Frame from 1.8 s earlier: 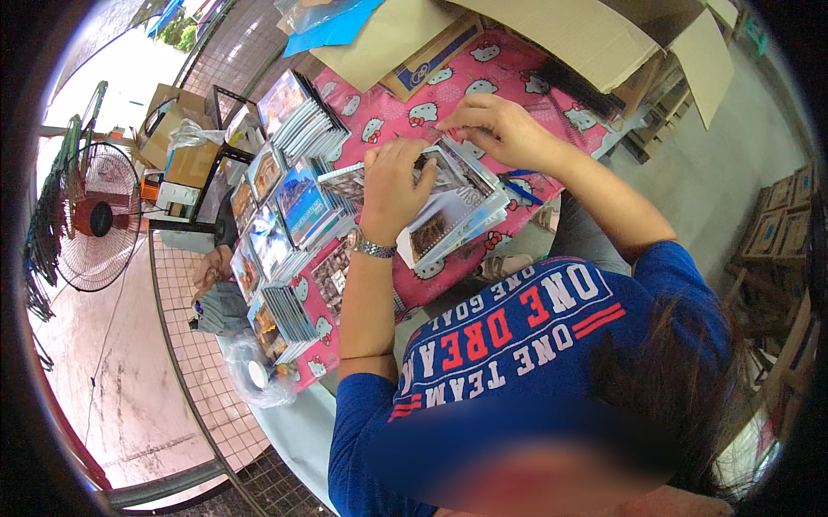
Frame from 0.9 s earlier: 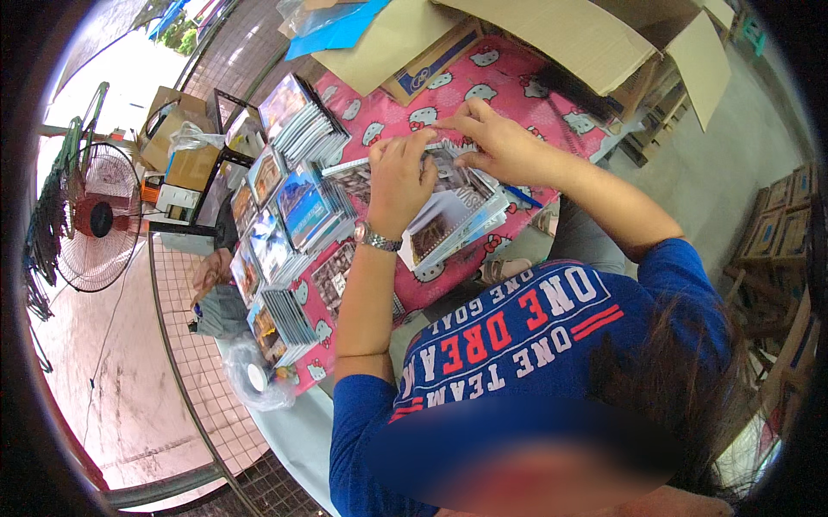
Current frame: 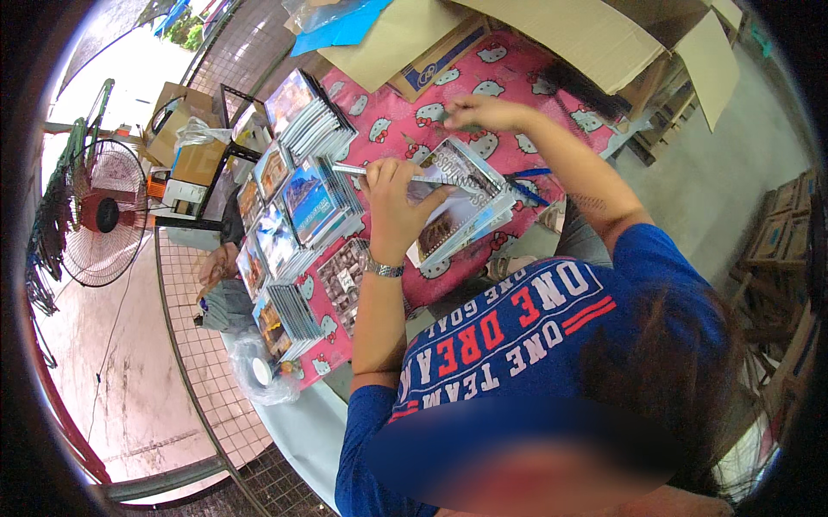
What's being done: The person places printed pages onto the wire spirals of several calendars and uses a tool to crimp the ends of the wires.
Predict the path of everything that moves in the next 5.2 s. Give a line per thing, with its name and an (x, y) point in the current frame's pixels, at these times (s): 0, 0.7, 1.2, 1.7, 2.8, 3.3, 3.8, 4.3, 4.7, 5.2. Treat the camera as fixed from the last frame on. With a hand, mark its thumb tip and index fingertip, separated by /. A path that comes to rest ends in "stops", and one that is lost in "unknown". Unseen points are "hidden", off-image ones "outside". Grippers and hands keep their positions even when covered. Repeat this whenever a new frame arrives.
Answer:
black-and-white photo cover notebook: (404, 181) (430, 166) (432, 164) (436, 162) (441, 166) (440, 151) (419, 132) (424, 136) (339, 199) (343, 281)
blue-handled pliers: (523, 184) (523, 184) (523, 184) (523, 184) (523, 184) (523, 184) (529, 182) (405, 186) (475, 143) (529, 192)
dark green rubber pad: (463, 124) (491, 137) (484, 139) (467, 135) (427, 135) (463, 131) (486, 129) stops
black wire spiral: (511, 191) (523, 178) (498, 171) (493, 159) (439, 156) (431, 133) (406, 108) (413, 115) (337, 174) (369, 273)
left hand: (452, 193)/(422, 175) (468, 184)/(448, 158) (469, 180)/(442, 151) (441, 170)/(421, 148) (398, 164)/(386, 149) (394, 153)/(387, 145) (374, 154)/(376, 152) (387, 170)/(380, 157) (306, 212)/(295, 207) (336, 322)/(329, 324)
right hand: (458, 123)/(456, 126) (481, 131)/(468, 141) (460, 149)/(453, 152) (433, 139)/(429, 142) (393, 130)/(393, 138) (433, 122)/(436, 122) (530, 187)/(532, 159) (426, 198)/(407, 160) (476, 164)/(464, 124) (539, 134)/(541, 120)

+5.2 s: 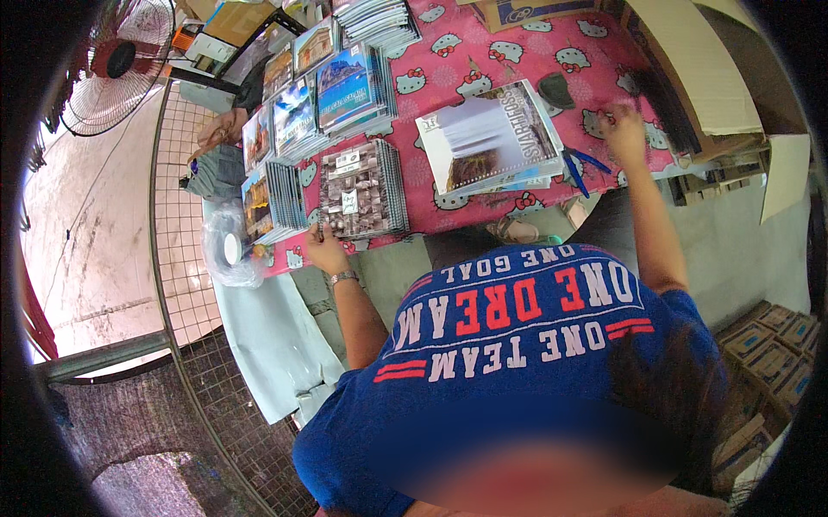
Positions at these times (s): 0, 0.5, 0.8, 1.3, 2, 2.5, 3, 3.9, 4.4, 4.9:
black-and-white photo cover notebook: (484, 138) (484, 138) (489, 129) (489, 133) (470, 104) (475, 98) (474, 101) (474, 101) (478, 98) (491, 96)
black wire spiral: hidden hidden (637, 81) (605, 94) (578, 110) (571, 113) (575, 113) (576, 111) (582, 128) (577, 145)
left hand: (326, 221)/(318, 221) (410, 165)/(393, 151) (514, 173)/(516, 153) (508, 177)/(519, 161) (494, 104)/(500, 82) (511, 102)/(514, 83) (509, 101)/(509, 84) (510, 100)/(511, 84) (523, 105)/(521, 84) (532, 118)/(528, 99)
right hand: (603, 123)/(611, 112) (646, 102)/(653, 100) (647, 93)/(643, 79) (615, 108)/(609, 88) (573, 106)/(556, 84) (567, 104)/(551, 86) (560, 108)/(554, 93) (566, 108)/(562, 93) (557, 111)/(554, 97) (552, 73)/(561, 70)

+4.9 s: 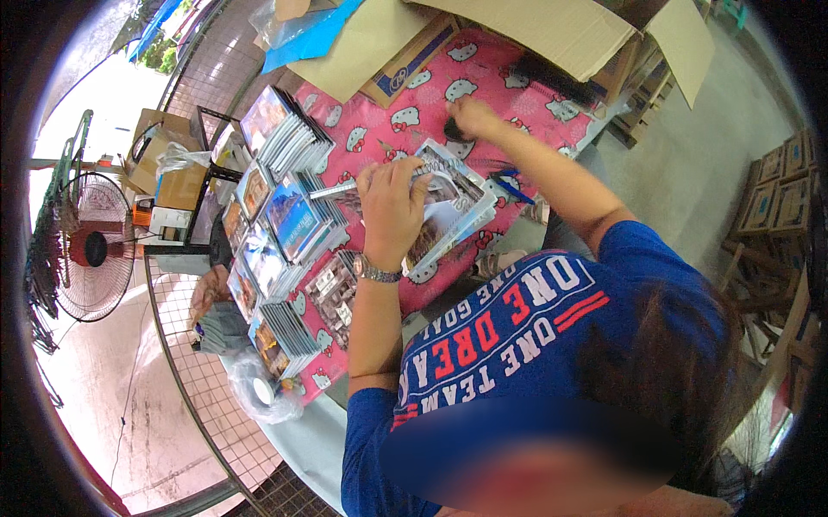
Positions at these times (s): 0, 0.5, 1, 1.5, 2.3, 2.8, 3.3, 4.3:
black-and-white photo cover notebook: (386, 185) (383, 198) (404, 193) (407, 195) (413, 188) (417, 189) stops
dark green rubber pad: (455, 129) (465, 134) (453, 165) (455, 156) (455, 160) (421, 163) (410, 154) (406, 153)
black wire spiral: (476, 176) (475, 186) (482, 191) (502, 174) (455, 181) (443, 179) (431, 176) (412, 167)
left hand: (427, 180)/(416, 166) (425, 199)/(402, 186) (436, 201)/(411, 183) (430, 198)/(408, 176) (431, 193)/(402, 171) (407, 195)/(384, 173) (403, 186)/(377, 172) (357, 185)/(348, 175)
right hand: (438, 121)/(445, 112) (469, 145)/(463, 123) (452, 168)/(414, 165) (448, 159)/(398, 158) (433, 167)/(391, 163) (418, 176)/(377, 171) (412, 169)/(369, 163) (391, 164)/(362, 155)

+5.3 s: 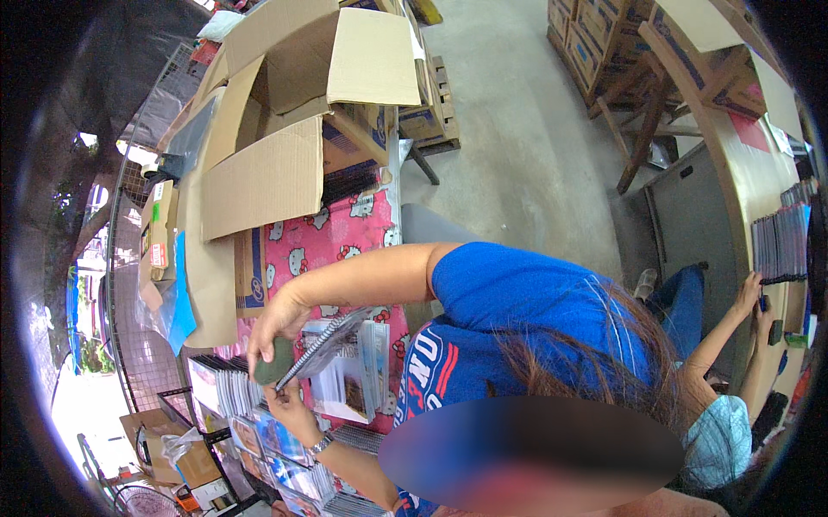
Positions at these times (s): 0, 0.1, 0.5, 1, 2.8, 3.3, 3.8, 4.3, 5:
black-and-white photo cover notebook: (323, 348) (325, 348) (311, 336) (306, 350) (336, 466) stops
black-and-white photo cover notebook: (340, 383) (340, 383) (340, 383) (340, 383) (340, 383) (340, 383) (330, 369) (330, 366) (303, 373)
dark green rubber pad: (273, 362) (280, 357) (303, 263) (326, 271) stops
black wire spiral: (308, 353) (303, 353) (283, 340) (272, 361) (364, 448) (364, 448) hidden hidden hidden
black wire spiral: hidden hidden hidden hidden hidden (315, 218) (322, 260) (337, 276) (309, 318)
left hand: (292, 378)/(282, 377) (291, 378)/(281, 377) (282, 384)/(273, 381) (290, 406)/(294, 404) (365, 463)/(346, 468) (344, 447)/(325, 456) (363, 358)/(348, 351) (360, 359)/(345, 351) (299, 364)/(290, 357)
right hand: (274, 367)/(261, 380) (276, 369)/(263, 380) (309, 297)/(304, 277) (388, 296)/(367, 281) (344, 210)/(341, 200) (321, 212)/(312, 202) (335, 264)/(322, 259) (337, 286)/(325, 283) (300, 330)/(286, 335)

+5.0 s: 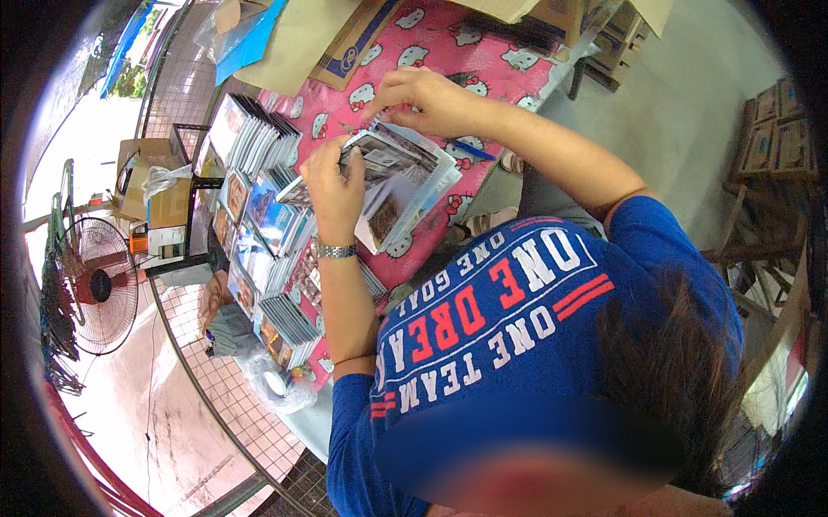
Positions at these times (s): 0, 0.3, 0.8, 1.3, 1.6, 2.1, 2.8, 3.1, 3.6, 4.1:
black-and-white photo cover notebook: (357, 165) (349, 164) (346, 167) (345, 171) (345, 173) (341, 176) (346, 173) (346, 173) (344, 175) (354, 177)
dark green rubber pad: (441, 85) (441, 85) (441, 85) (441, 85) (441, 85) (429, 90) (380, 125) (367, 143) (356, 144) (346, 136)
black wire spiral: (408, 114) (401, 122) (398, 125) (419, 146) (421, 151) (433, 158) (428, 152) (412, 151) (404, 155) (390, 154)
left hand: (355, 153)/(350, 140) (358, 152)/(351, 138) (359, 153)/(353, 141) (373, 150)/(361, 139) (379, 157)/(368, 141) (380, 165)/(367, 156) (394, 170)/(359, 154) (398, 170)/(354, 152) (383, 175)/(348, 156) (370, 174)/(338, 162)
right hand: (388, 119)/(368, 114) (385, 122)/(367, 122) (378, 124)/(361, 123) (389, 142)/(375, 126) (390, 140)/(368, 121) (422, 91)/(440, 72) (387, 140)/(363, 141) (382, 136)/(349, 141) (372, 143)/(351, 146) (357, 144)/(337, 151)

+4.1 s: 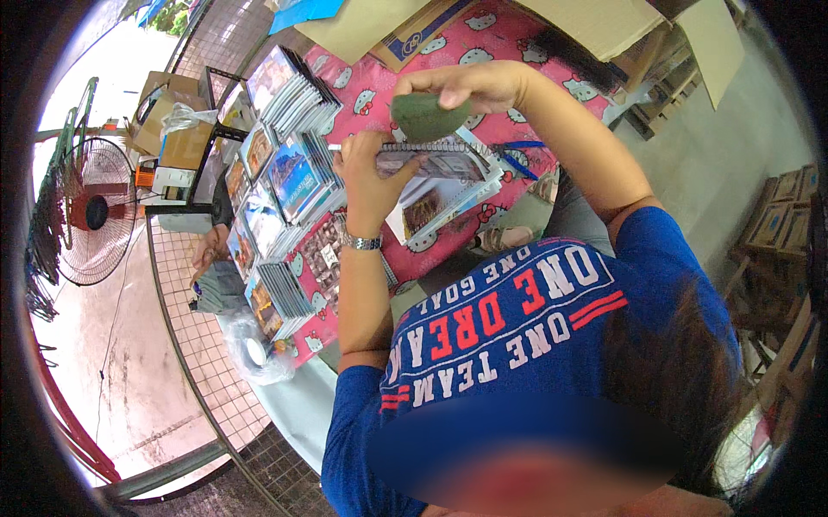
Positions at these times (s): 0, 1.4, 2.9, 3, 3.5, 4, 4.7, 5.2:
black-and-white photo cover notebook: (411, 160) (419, 165) (407, 111) (406, 113) (326, 204) (328, 268) (331, 260) (331, 260)
waterfall cover notebook: (436, 202) (436, 202) (436, 202) (436, 202) (436, 202) (436, 202) (436, 202) (425, 168)
blue-handled pliers: (515, 155) (515, 155) (406, 165) (400, 168) (482, 104) (519, 159) stops
dark green rubber pad: (430, 116) (377, 136) (500, 93) stops
black wire spiral: (459, 147) (434, 144) (382, 105) (384, 106) (320, 200) (355, 254) (353, 246) (353, 246)
left hand: (422, 161)/(393, 141) (377, 164)/(361, 151) (369, 156)/(362, 149) (369, 164)/(360, 152) (278, 218)/(268, 207) (313, 307)/(305, 303) (337, 262)/(323, 260) (453, 204)/(451, 185)
right hand: (432, 128)/(402, 129) (388, 134)/(370, 137) (430, 184)/(406, 141) (420, 182)/(396, 142) (480, 132)/(472, 97) (513, 122)/(511, 105) (565, 63)/(561, 53) (532, 60)/(525, 47)

